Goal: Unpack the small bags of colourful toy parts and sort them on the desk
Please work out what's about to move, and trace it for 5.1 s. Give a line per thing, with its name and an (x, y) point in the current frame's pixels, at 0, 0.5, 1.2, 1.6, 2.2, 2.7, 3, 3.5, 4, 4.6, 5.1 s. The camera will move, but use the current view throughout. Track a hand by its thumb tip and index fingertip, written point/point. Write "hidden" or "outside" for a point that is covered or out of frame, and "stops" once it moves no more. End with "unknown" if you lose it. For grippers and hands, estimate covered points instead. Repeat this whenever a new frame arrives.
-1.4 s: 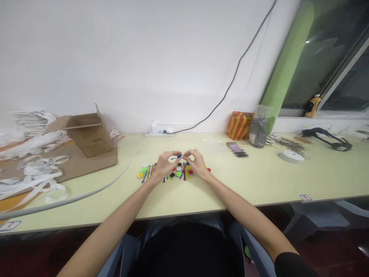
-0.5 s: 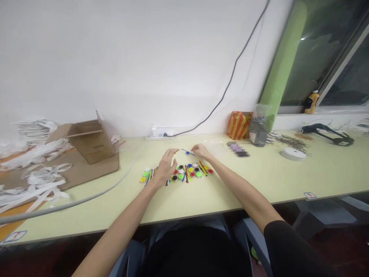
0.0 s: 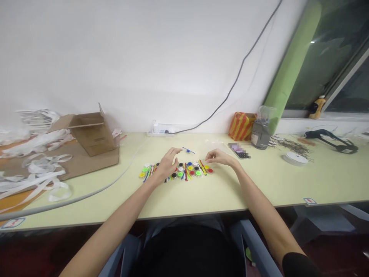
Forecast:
yellow disc: (207, 167) (203, 160) (190, 161) (186, 160) (186, 160) (186, 158) (186, 157) (186, 157) (183, 154) (186, 157) (184, 157)
yellow stick: (203, 166) (203, 166) (203, 166) (203, 166) (203, 166) (197, 149) (195, 152) (194, 154) (188, 154) (182, 154) (180, 157)
left hand: (176, 160)/(184, 152) (185, 162)/(189, 157) (189, 164)/(189, 161) (186, 163)/(187, 160) (186, 162)/(187, 161) (185, 160)/(185, 158) stops
right hand: (206, 164)/(206, 163) (203, 160)/(204, 160) (192, 160)/(191, 161) (203, 165)/(202, 166) (202, 164)/(202, 165) (198, 155)/(199, 158) (196, 155)/(197, 156) (195, 154)/(194, 155) (189, 153)/(187, 153) (187, 156)/(188, 157) (187, 157)/(187, 158)

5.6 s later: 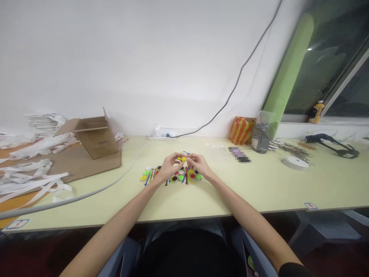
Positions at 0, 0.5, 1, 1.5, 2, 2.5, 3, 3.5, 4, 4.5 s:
yellow stick: (180, 158) (183, 157) (185, 155) (187, 154) (185, 154) stops
red disc: (210, 174) (210, 174) (210, 174) (210, 174) (210, 174) (210, 174) (209, 167) (189, 164) stops
red stick: (203, 171) (203, 171) (203, 171) (203, 171) (203, 171) (203, 171) (203, 171) (203, 171) (203, 171) (201, 159)
left hand: (185, 162)/(186, 158) (185, 163)/(187, 157) (184, 163)/(185, 156) (177, 160)/(179, 149) (176, 160)/(180, 151) (177, 162)/(183, 154) (181, 164)/(187, 159) (189, 169)/(191, 162) (188, 167)/(188, 164) (188, 167)/(188, 165)
right hand: (186, 159)/(185, 159) (185, 161)/(182, 158) (187, 164)/(182, 158) (191, 155)/(190, 155) (188, 155)/(187, 156) (202, 166)/(202, 166) (208, 171)/(208, 169) (191, 165)/(191, 165) (204, 167)/(204, 168) (200, 158)/(202, 159)

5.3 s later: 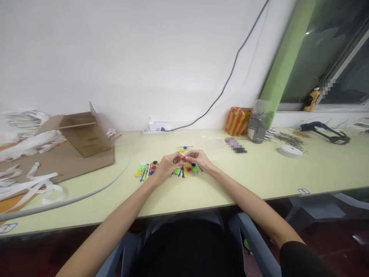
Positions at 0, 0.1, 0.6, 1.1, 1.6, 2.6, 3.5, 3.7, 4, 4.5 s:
red disc: (184, 158) (183, 159) (182, 160) (182, 157) (180, 151) stops
left hand: (185, 163)/(182, 162) (185, 163)/(181, 163) (183, 161)/(179, 164) (183, 161)/(180, 162) (171, 152)/(172, 150) (170, 153)/(172, 153) (179, 159)/(181, 158) (183, 161)/(183, 154) (182, 161)/(183, 158) (182, 160)/(182, 159)
right hand: (185, 158)/(185, 158) (184, 159)/(184, 159) (185, 162)/(183, 160) (184, 159)/(182, 159) (175, 152)/(179, 153) (188, 150)/(184, 147) (190, 156)/(191, 156) (186, 157)/(186, 156) (190, 157)/(190, 157) (202, 162)/(202, 163)

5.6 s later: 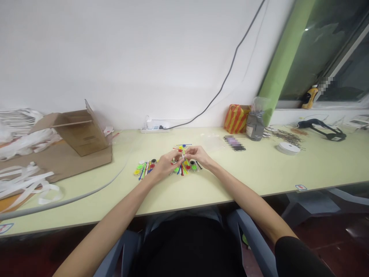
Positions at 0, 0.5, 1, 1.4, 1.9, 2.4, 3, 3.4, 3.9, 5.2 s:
white disc: (183, 157) (185, 157) (188, 146) (186, 147) (183, 149) stops
white stick: (185, 155) (185, 155) (187, 146) (186, 147) (186, 148) (185, 149) (185, 149) (185, 149) (185, 149) hidden
black disc: (192, 162) (192, 162) (192, 162) (192, 162) (192, 162) (193, 162) (183, 156) (180, 157) (180, 157) (183, 157)
black stick: (198, 165) (198, 165) (198, 165) (198, 165) (198, 165) (198, 165) (198, 165) (198, 165) (197, 162) (189, 159)
left hand: (183, 161)/(185, 157) (185, 162)/(186, 160) (176, 152)/(178, 146) (169, 150)/(172, 145) (169, 151)/(174, 148) (174, 155)/(178, 158) (183, 161)/(185, 155) (181, 161)/(180, 158) (180, 161)/(180, 158) (184, 162)/(184, 159)
right hand: (184, 157)/(186, 156) (184, 159)/(189, 158) (187, 146)/(189, 146) (179, 154)/(178, 154) (187, 147)/(186, 146) (192, 163)/(192, 162) (185, 158)/(185, 156) (194, 159)/(194, 159) (199, 161)/(197, 161) (185, 158)/(187, 157)

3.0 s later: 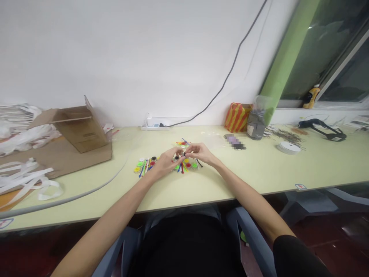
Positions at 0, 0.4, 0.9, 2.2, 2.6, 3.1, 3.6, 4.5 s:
black stick: (199, 163) (199, 163) (198, 160) (190, 157) (189, 159) (187, 157) (186, 156) (180, 155)
left hand: (184, 159)/(185, 153) (182, 159)/(180, 156) (181, 159)/(180, 156) (184, 160)/(184, 157) (184, 161)/(181, 159) (182, 158)/(181, 160) (182, 158)/(181, 159) (178, 158)/(178, 161)
right hand: (185, 156)/(186, 154) (194, 157)/(194, 157) (199, 159)/(197, 159) (185, 156)/(187, 155) (185, 158)/(185, 155) (184, 157)/(184, 155) (186, 157)/(183, 155) (188, 162)/(183, 158)

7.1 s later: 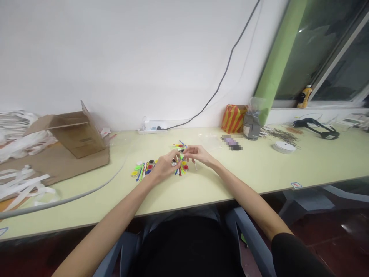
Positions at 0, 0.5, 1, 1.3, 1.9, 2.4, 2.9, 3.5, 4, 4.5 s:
pale stick: (195, 164) (194, 159) (186, 151) (188, 148) (185, 155) (185, 156) (184, 157) stops
right hand: (185, 156)/(185, 155) (195, 161)/(196, 160) (189, 151)/(188, 151) (190, 147)/(189, 149) (187, 154)/(186, 157) (186, 154)/(186, 157) (186, 155)/(185, 158) (183, 155)/(184, 157) stops

